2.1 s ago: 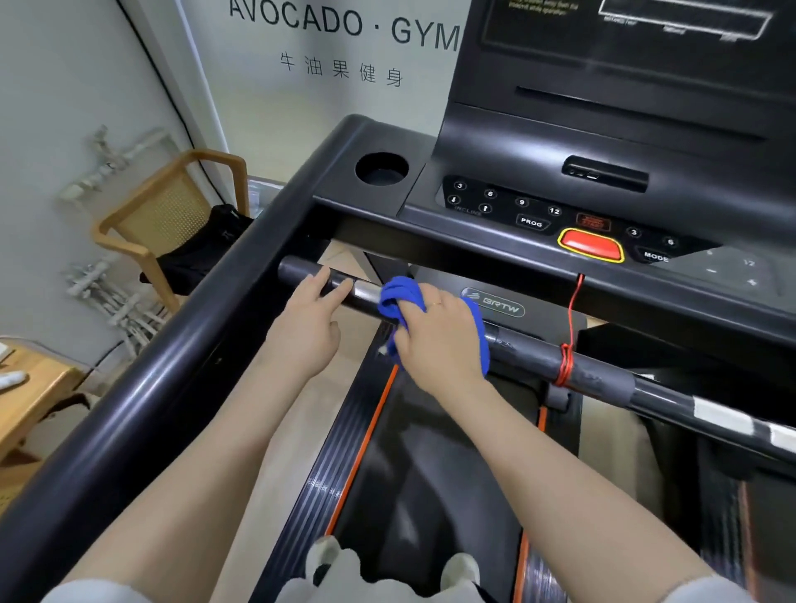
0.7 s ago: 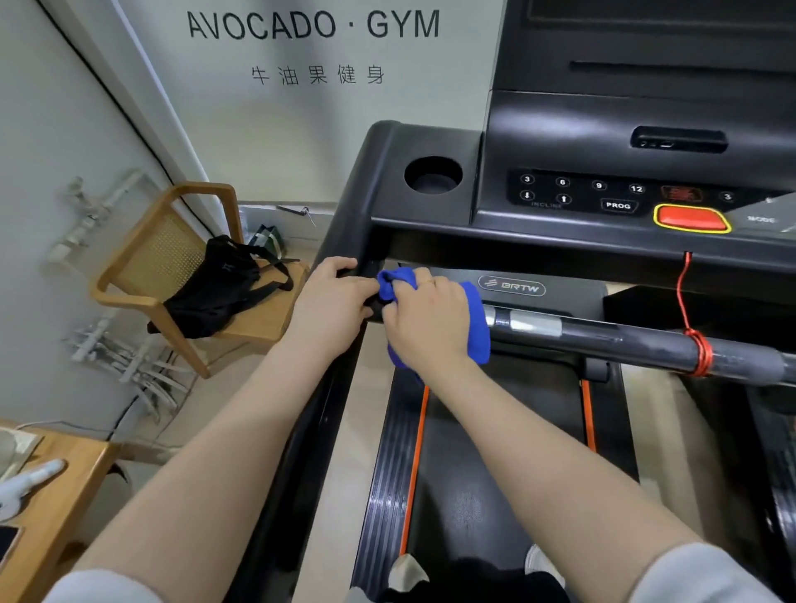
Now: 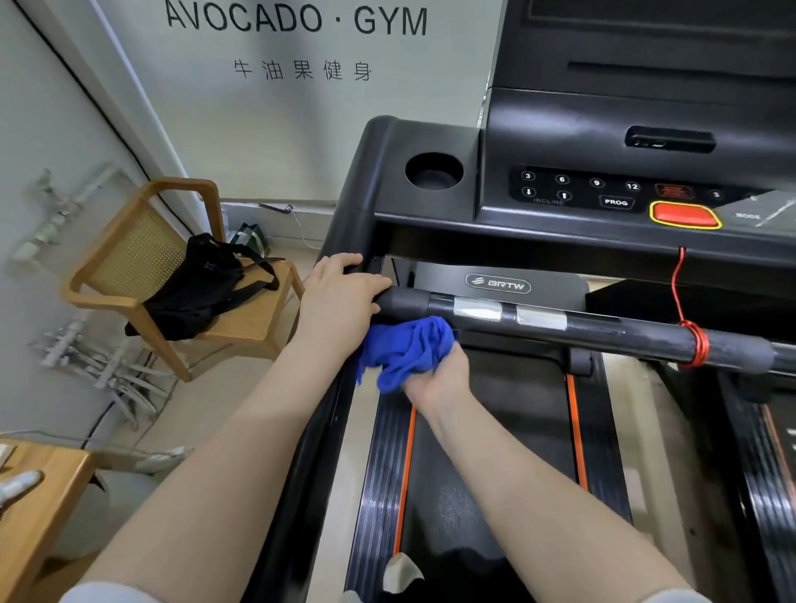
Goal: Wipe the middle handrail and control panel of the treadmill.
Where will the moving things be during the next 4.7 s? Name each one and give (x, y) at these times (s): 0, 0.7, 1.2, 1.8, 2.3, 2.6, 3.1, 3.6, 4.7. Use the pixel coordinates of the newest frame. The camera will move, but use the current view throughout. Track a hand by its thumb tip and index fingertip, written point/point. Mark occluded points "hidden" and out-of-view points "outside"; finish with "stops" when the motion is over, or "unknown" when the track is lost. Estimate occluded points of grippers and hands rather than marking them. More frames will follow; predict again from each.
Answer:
blue cleaning cloth: (405, 349) (471, 349) (604, 395) (648, 338) (622, 330) (652, 337) (775, 367) (707, 358) outside
left hand: (372, 298)/(386, 269) (365, 303)/(384, 269) (514, 329)/(514, 293) (545, 339)/(559, 272) (549, 349)/(550, 276) (551, 341)/(566, 287) (643, 345)/(649, 303) (655, 350)/(650, 311) (660, 353)/(649, 316)
right hand: (425, 337)/(407, 325) (498, 338)/(496, 333) (611, 352)/(624, 361) (581, 331)/(575, 318) (565, 324)/(570, 327) (603, 309)/(604, 323) (742, 339)/(724, 344) (677, 308)/(671, 322) (764, 319)/(774, 338)

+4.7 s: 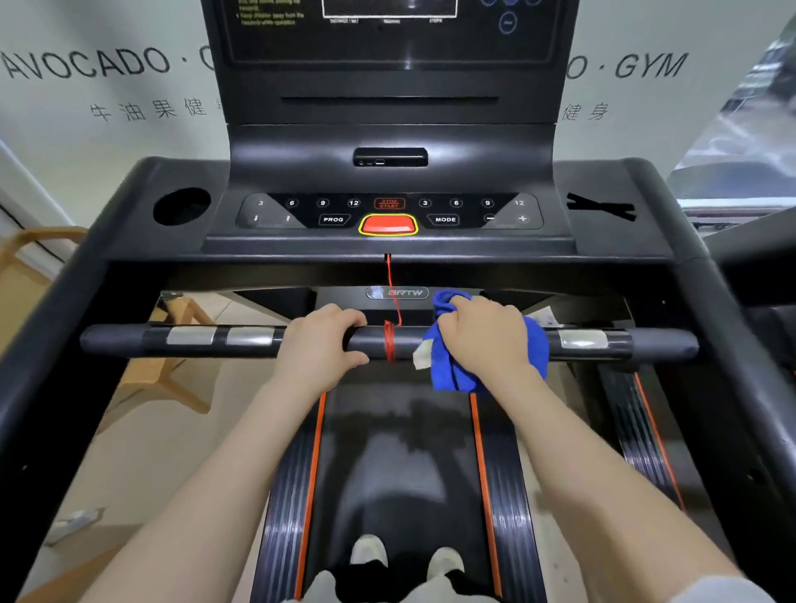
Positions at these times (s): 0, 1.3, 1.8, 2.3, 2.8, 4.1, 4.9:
blue cleaning cloth: (483, 342) (472, 347) (622, 344) (525, 347) (495, 341) (505, 379) (639, 262)
left hand: (368, 353)/(363, 319) (416, 347)/(417, 303) (486, 347)/(474, 324) (459, 323)/(456, 332) (394, 334)/(395, 319) (385, 348)/(390, 325) (530, 265)/(544, 222)
right hand: (456, 309)/(465, 325) (427, 345)/(435, 353) (627, 311)/(630, 329) (467, 338)/(478, 336) (514, 309)/(510, 331) (523, 358)/(526, 355) (596, 251)/(589, 240)

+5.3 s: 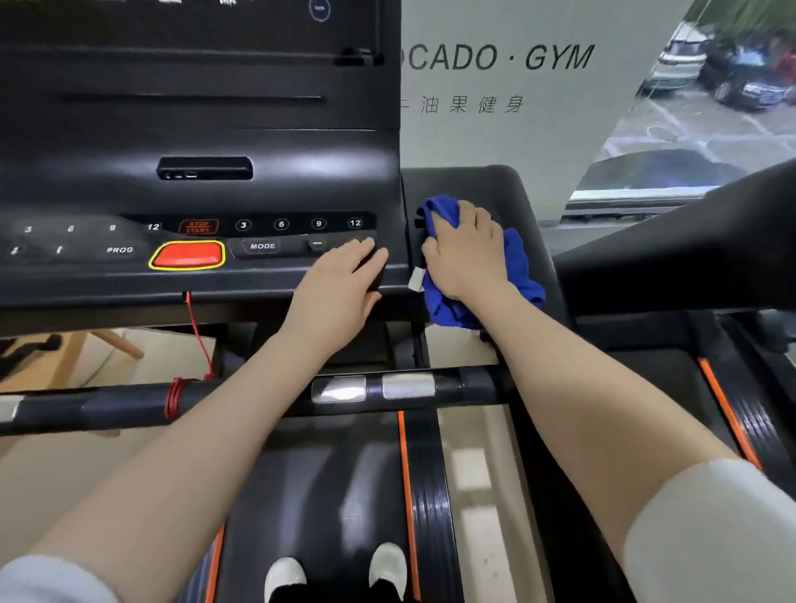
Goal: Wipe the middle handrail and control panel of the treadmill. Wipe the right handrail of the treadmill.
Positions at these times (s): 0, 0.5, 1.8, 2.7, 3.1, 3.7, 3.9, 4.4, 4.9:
blue cleaning cloth: (475, 267) (473, 271) (490, 194) (534, 290) (535, 289) (544, 336) (529, 339) (518, 348) (533, 341)
left hand: (369, 300)/(378, 253) (379, 264)/(376, 261) (409, 219)/(400, 215) (468, 276)/(455, 210) (467, 279)/(458, 223) (467, 405)/(435, 359) (467, 405)/(437, 361) (465, 400)/(461, 357) (466, 401)/(436, 361)
right hand: (434, 235)/(441, 223) (427, 250)/(419, 220) (484, 160)/(478, 157) (532, 254)/(528, 228) (527, 250)/(526, 226) (538, 298)/(533, 271) (504, 323)/(500, 326) (444, 345)/(479, 349) (505, 318)/(498, 291)

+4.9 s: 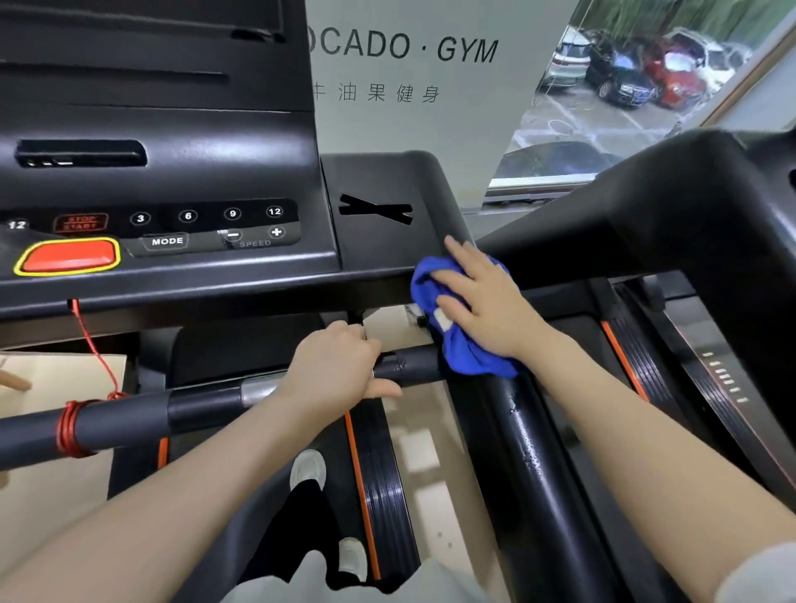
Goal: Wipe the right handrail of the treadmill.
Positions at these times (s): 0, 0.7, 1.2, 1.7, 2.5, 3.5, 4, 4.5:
blue cleaning cloth: (463, 318) (476, 352) (529, 441) (515, 462) (510, 398) (544, 511) (591, 563) (566, 545)
left hand: (405, 383)/(373, 348) (401, 375)/(373, 345) (381, 400)/(359, 370) (379, 392)/(361, 357) (392, 383)/(371, 344) (523, 478)/(507, 410) (572, 502)/(514, 415) (549, 476)/(507, 424)
right hand: (435, 298)/(427, 273) (465, 326)/(464, 287) (472, 425)/(484, 383) (472, 489)/(459, 445) (508, 365)/(538, 348) (522, 485)/(561, 435) (576, 523)/(565, 493) (542, 541)/(572, 459)

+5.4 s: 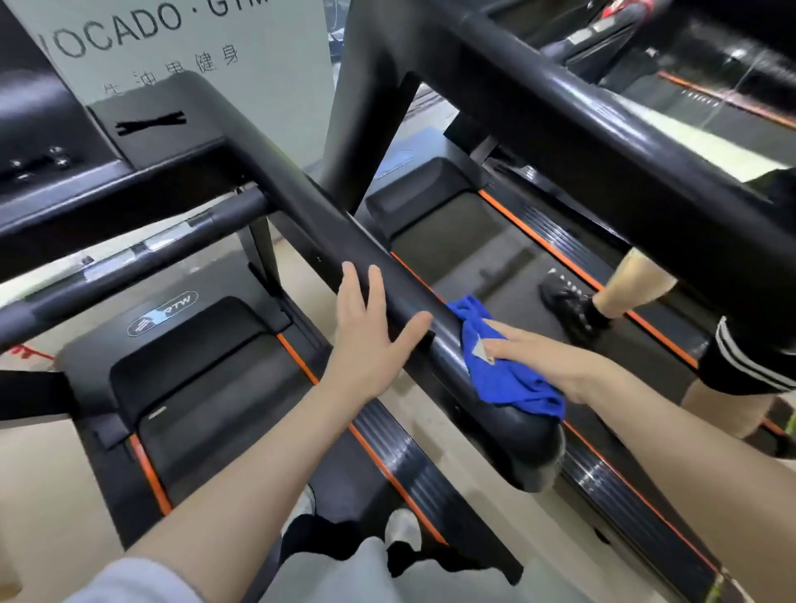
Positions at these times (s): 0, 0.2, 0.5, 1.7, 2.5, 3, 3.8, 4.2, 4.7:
blue cleaning cloth: (500, 367) (462, 338) (421, 317) (553, 405) (430, 322) (318, 227) (302, 225) (365, 285) (353, 269)
left hand: (421, 312)/(373, 264) (409, 300)/(374, 266) (376, 284)/(357, 262) (450, 330)/(417, 280) (286, 248)/(302, 231) (211, 231)/(212, 202) (225, 226)/(238, 193) (244, 228)/(262, 190) (278, 282)/(304, 236)
right hand: (475, 353)/(462, 343) (426, 313)/(424, 318) (389, 340)/(389, 279) (492, 367)/(497, 384) (415, 356)/(411, 338) (287, 245)/(287, 233) (280, 232)/(278, 218) (345, 289)/(353, 295) (317, 271)/(332, 258)

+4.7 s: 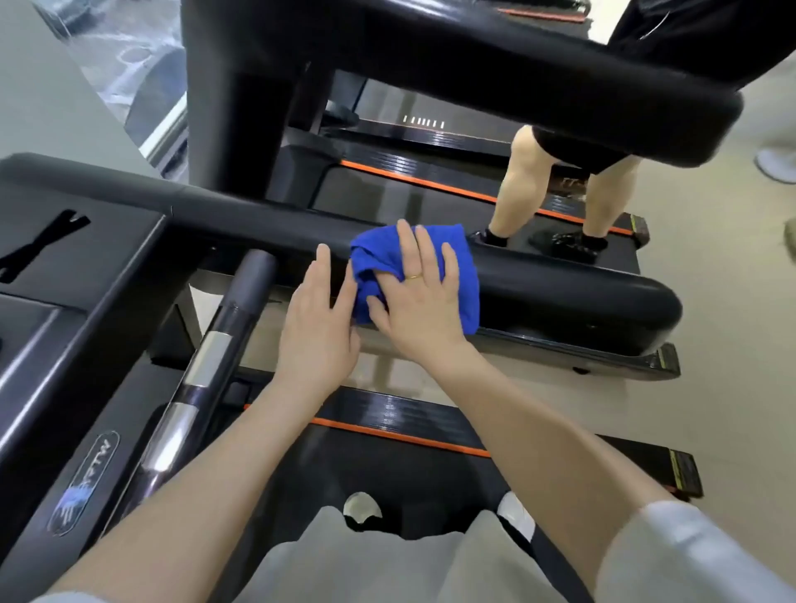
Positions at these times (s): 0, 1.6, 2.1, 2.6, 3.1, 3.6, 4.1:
blue cleaning cloth: (415, 274) (656, 313) (541, 312) (545, 323) (494, 290) (614, 306) (663, 302)
left hand: (345, 332)/(345, 270) (578, 287)/(489, 275) (472, 316)/(457, 288) (442, 321)/(423, 286) (454, 307)/(425, 270) (527, 304)/(462, 288) (603, 311)/(515, 294)
right hand: (379, 296)/(384, 276) (642, 304)/(615, 310) (537, 378)/(516, 370) (511, 337)/(481, 328) (477, 328)/(443, 306) (591, 300)/(576, 261) (635, 269)/(655, 287)

